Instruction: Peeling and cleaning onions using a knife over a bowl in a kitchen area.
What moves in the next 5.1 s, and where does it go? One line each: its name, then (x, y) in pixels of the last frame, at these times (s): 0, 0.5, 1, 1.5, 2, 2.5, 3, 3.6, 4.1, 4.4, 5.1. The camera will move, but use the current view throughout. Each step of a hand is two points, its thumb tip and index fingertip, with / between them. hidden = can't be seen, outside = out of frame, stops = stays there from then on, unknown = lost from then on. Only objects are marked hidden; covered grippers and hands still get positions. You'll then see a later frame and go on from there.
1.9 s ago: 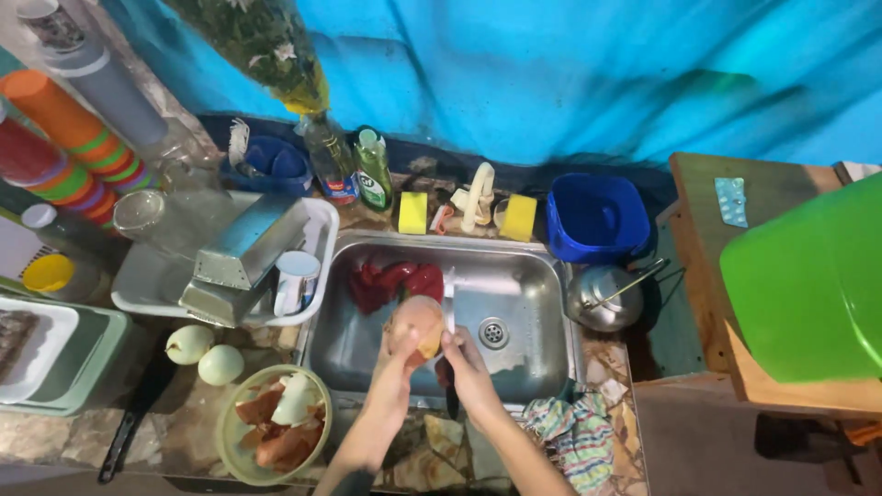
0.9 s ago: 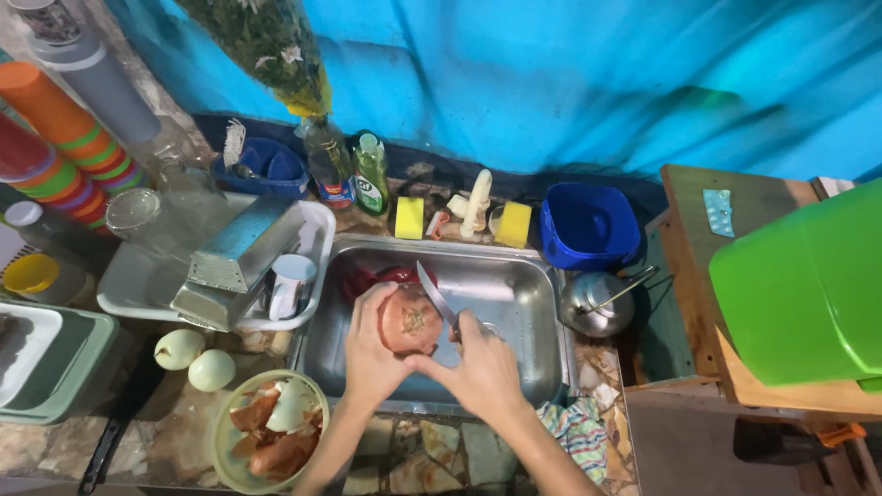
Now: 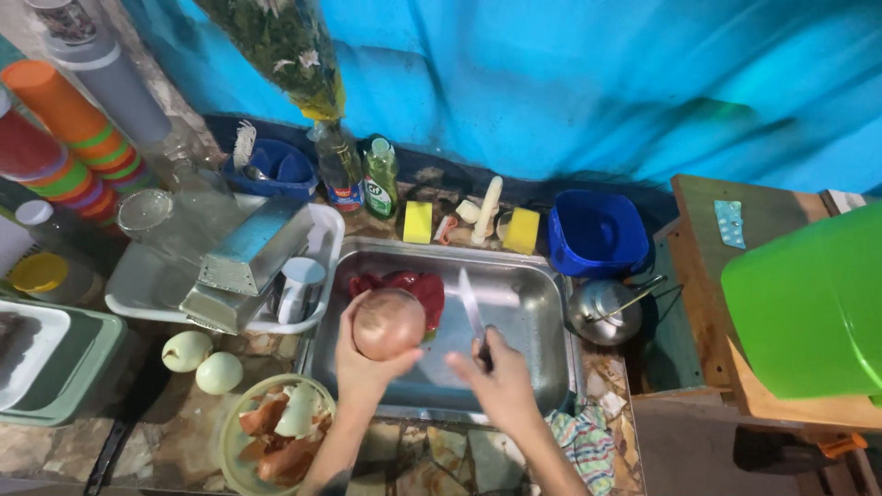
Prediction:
large onion: (389, 322) (410, 338) (406, 336) (404, 335) (410, 342) (403, 348) (395, 407) (397, 451) (396, 461) (397, 451) (391, 447)
black-handled kitchen knife: (474, 320) (436, 308) (438, 312) (429, 317) (442, 316) (427, 329) (441, 385) (427, 459) (406, 447) stops
left hand: (410, 344)/(375, 296) (423, 359)/(390, 305) (419, 355)/(386, 303) (417, 354)/(384, 302) (422, 365)/(392, 309) (411, 369)/(382, 317) (397, 433)/(379, 371) (391, 456)/(380, 440) (392, 462)/(386, 437) (391, 435)/(384, 432) (393, 459)/(379, 427)
right hand: (453, 353)/(476, 356) (393, 382)/(457, 338) (387, 382)/(456, 338) (390, 375)/(446, 351) (393, 381)/(457, 341) (396, 380)/(442, 367) (445, 409)/(445, 388) outside/(435, 470) (427, 485)/(430, 464) (424, 481)/(429, 454) (419, 493)/(423, 469)

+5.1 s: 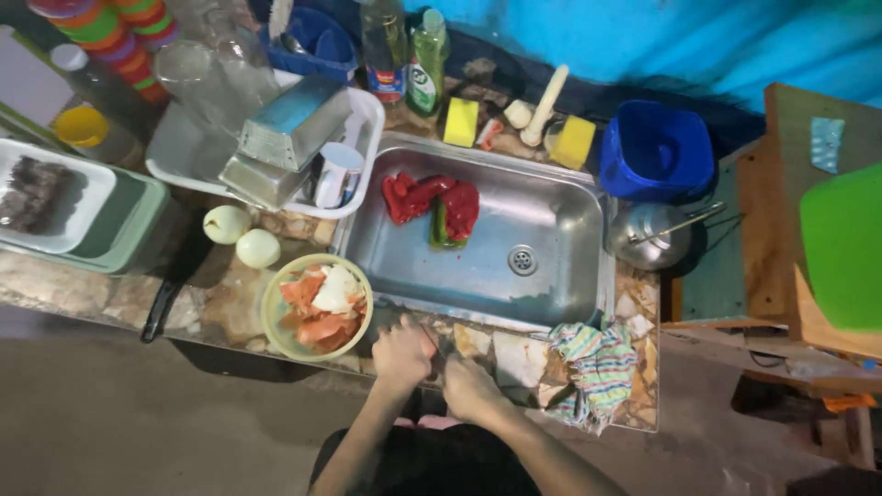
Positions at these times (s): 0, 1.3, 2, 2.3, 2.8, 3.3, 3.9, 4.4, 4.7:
large onion: (416, 346) (419, 350) (372, 317) (303, 304) (212, 246) (268, 277) (310, 279) (331, 291) (326, 301)
black-handled kitchen knife: (436, 350) (476, 323) (438, 263) (412, 334) (448, 339) (376, 274) (359, 283) (333, 266) (323, 281)
onion end slice: hidden hidden (424, 301) (388, 295) (430, 298) (308, 326) stops
left hand: (417, 357)/(405, 327) (442, 376)/(409, 323) (373, 356)/(363, 276) (319, 345)/(299, 267) (209, 275)/(233, 241) (243, 297)/(269, 272) (306, 298)/(312, 255) (297, 268)/(326, 258) (303, 273)/(329, 259)
right hand: (441, 388)/(445, 368) (448, 356)/(466, 341) (416, 310)/(415, 294) (390, 289)/(387, 283) (429, 291)/(435, 281) (357, 296)/(365, 291) (360, 309)/(361, 297) (311, 314)/(356, 285) (307, 327)/(342, 295)

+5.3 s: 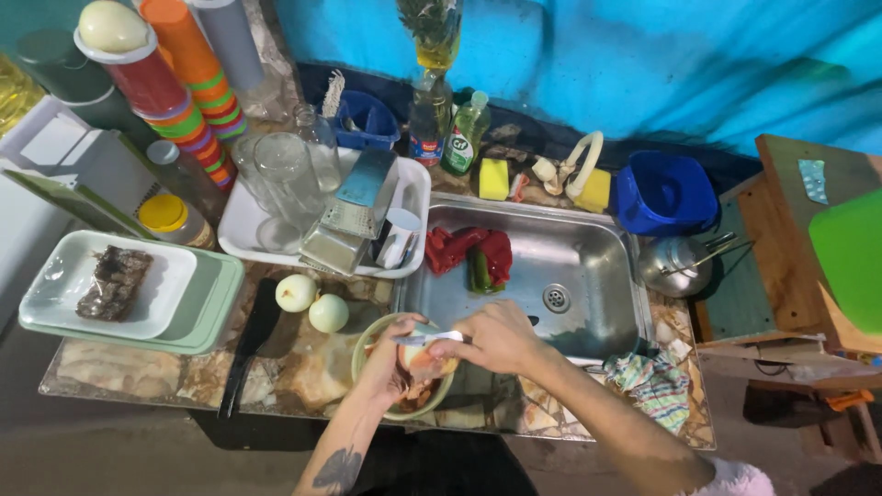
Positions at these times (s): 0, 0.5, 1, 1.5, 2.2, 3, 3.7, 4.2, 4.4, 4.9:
large onion: (425, 355) (386, 320) (357, 320) (314, 310) (325, 340) (353, 344) (399, 348) (387, 333) (370, 327) (369, 333)
black-handled kitchen knife: (437, 338) (429, 370) (449, 366) (456, 381) (430, 373) (432, 343) (421, 339) (415, 366) (425, 378) (449, 355)
papery onion skin piece: hidden (414, 354) (411, 359) (431, 371) (394, 369) (397, 390) hidden hidden hidden hidden
left hand: (408, 323)/(421, 322) (359, 300)/(384, 305) (324, 309)/(362, 306) (280, 317)/(302, 306) (278, 334)/(326, 320) (316, 331)/(344, 324) (386, 320)/(415, 322) (363, 306)/(391, 315) (339, 305)/(383, 308) (327, 316)/(377, 314)
right hand: (437, 354)/(471, 348) (429, 389)/(467, 372) (437, 373)/(449, 370) (458, 390)/(476, 404) (420, 361)/(424, 353) (422, 355)/(427, 345) (410, 374)/(438, 355) (418, 383)/(451, 356) (425, 394)/(457, 368) (440, 348)/(443, 350)

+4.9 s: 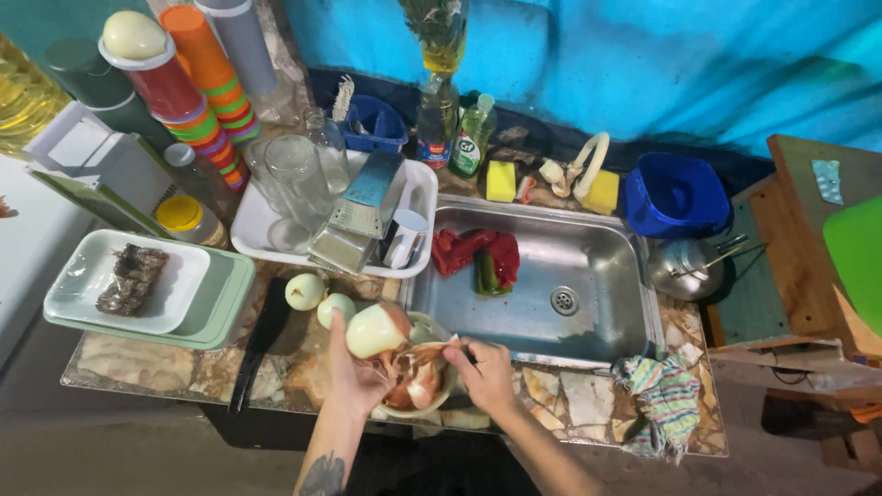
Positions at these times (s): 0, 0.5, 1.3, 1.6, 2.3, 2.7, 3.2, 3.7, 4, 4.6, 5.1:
large onion: (376, 331) (394, 337) (368, 349) (364, 337) (379, 351) (397, 370) (394, 365) (377, 380) (321, 370) (303, 367) (346, 366)
black-handled kitchen knife: (455, 353) (456, 381) (444, 380) (468, 353) (483, 343) (495, 343) (450, 390) (487, 311) (451, 326) (381, 356) (428, 343)
curled onion peel: (425, 360) (448, 338) (444, 343) (450, 342) (458, 336) (463, 337) (441, 329) (460, 324) (430, 330) (412, 342) (412, 342)
left hand: (335, 314)/(384, 312) (373, 337)/(386, 323) (359, 363)/(370, 336) (336, 342)/(357, 321) (349, 353)/(365, 336) (369, 357)/(381, 348) (393, 356)/(372, 340) (360, 380)/(361, 347) (313, 379)/(314, 351) (298, 373)/(286, 344) (339, 384)/(337, 345)
right hand: (446, 346)/(449, 348) (423, 343)/(431, 343) (430, 339)/(427, 343) (444, 338)/(443, 336) (457, 335)/(457, 329) (467, 331)/(465, 325) (421, 344)/(429, 328) (449, 326)/(445, 328) (439, 340)/(440, 327) (378, 371)/(384, 360) (410, 341)/(408, 342)

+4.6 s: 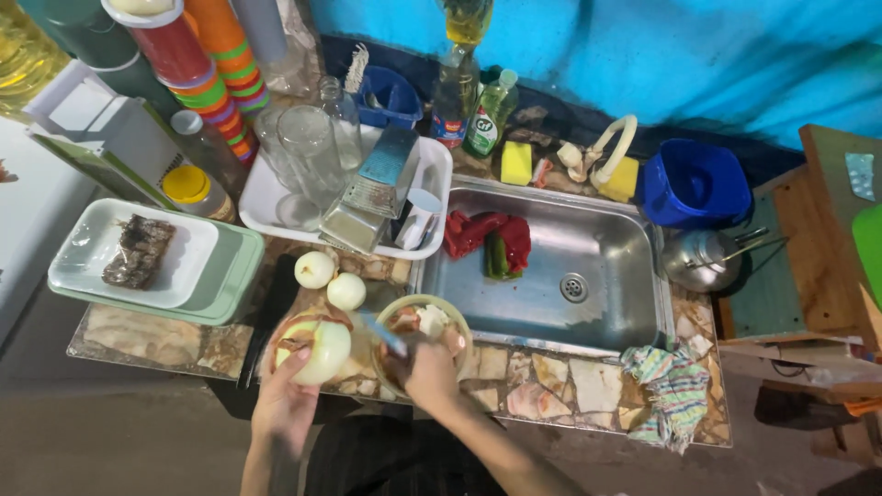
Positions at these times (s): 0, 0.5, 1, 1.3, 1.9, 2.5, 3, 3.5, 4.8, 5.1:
large onion: (313, 347) (356, 348) (398, 343) (357, 330) (328, 335) (408, 320) (397, 327) (415, 335) (399, 341) (381, 337)
black-handled kitchen knife: (390, 339) (440, 327) (483, 352) (495, 329) (400, 320) (446, 326) (469, 316) (423, 320) (468, 318) (490, 300)
brown onion skin piece: hidden hidden (445, 335) (421, 328) (406, 349) (416, 364) hidden hidden hidden hidden
long onion peel strip: hidden hidden hidden hidden hidden hidden hidden hidden (450, 339) (466, 322)
left hand: (308, 353)/(295, 324) (349, 366)/(346, 326) (410, 372)/(394, 322) (383, 352)/(351, 310) (346, 360)/(307, 318) (410, 355)/(382, 299) (418, 357)/(387, 308) (426, 376)/(415, 315) (385, 362)/(396, 317) (350, 349)/(371, 328)
right hand: (387, 353)/(393, 343) (422, 325)/(418, 326) (442, 324)/(444, 315) (452, 319)/(457, 307) (415, 341)/(426, 323) (435, 317)/(425, 324) (459, 308)/(447, 313) (428, 358)/(445, 323) (464, 324)/(458, 329) (495, 306)/(470, 324)

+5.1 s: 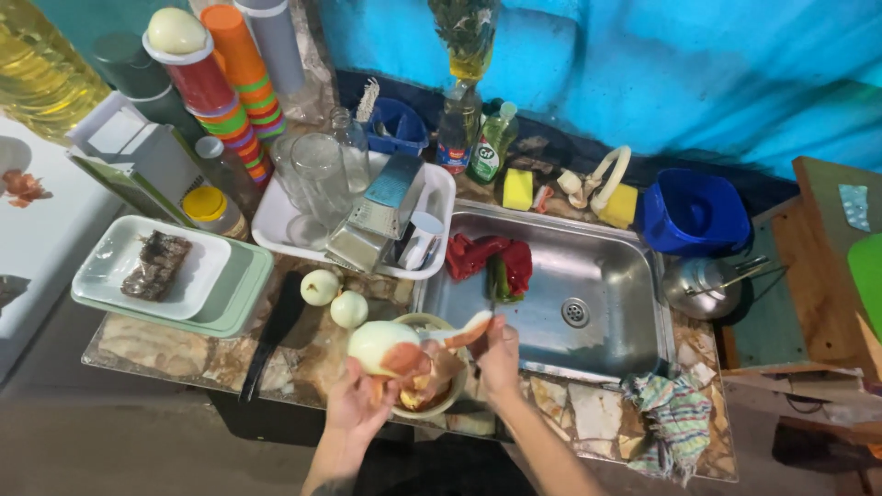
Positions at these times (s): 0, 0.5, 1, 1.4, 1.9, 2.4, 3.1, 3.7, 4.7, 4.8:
large onion: (384, 349) (362, 354) (350, 347) (324, 354) (298, 356) (325, 352) (368, 339) (396, 352) (335, 338) (339, 339)
black-handled kitchen knife: (492, 314) (477, 359) (512, 328) (511, 352) (407, 369) (401, 373) (432, 324) (446, 333) (427, 327) (427, 325)
long onion peel strip: (466, 332) (449, 325) (467, 320) (457, 323) (408, 329) (378, 360) stops
left hand: (354, 359)/(376, 340) (327, 362)/(355, 342) (347, 345)/(352, 334) (320, 348)/(320, 340) (287, 351)/(293, 342) (306, 346)/(324, 337) (341, 346)/(366, 331) (380, 340)/(395, 333) (304, 333)/(336, 321) (318, 334)/(342, 323)
right hand: (496, 319)/(472, 337) (512, 310)/(482, 330) (558, 308)/(521, 338) (555, 304)/(528, 344) (407, 380)/(424, 375) (395, 403)/(411, 374) (406, 348)/(412, 316) (415, 352)/(415, 342) (414, 354)/(420, 334) (417, 339)/(420, 326)

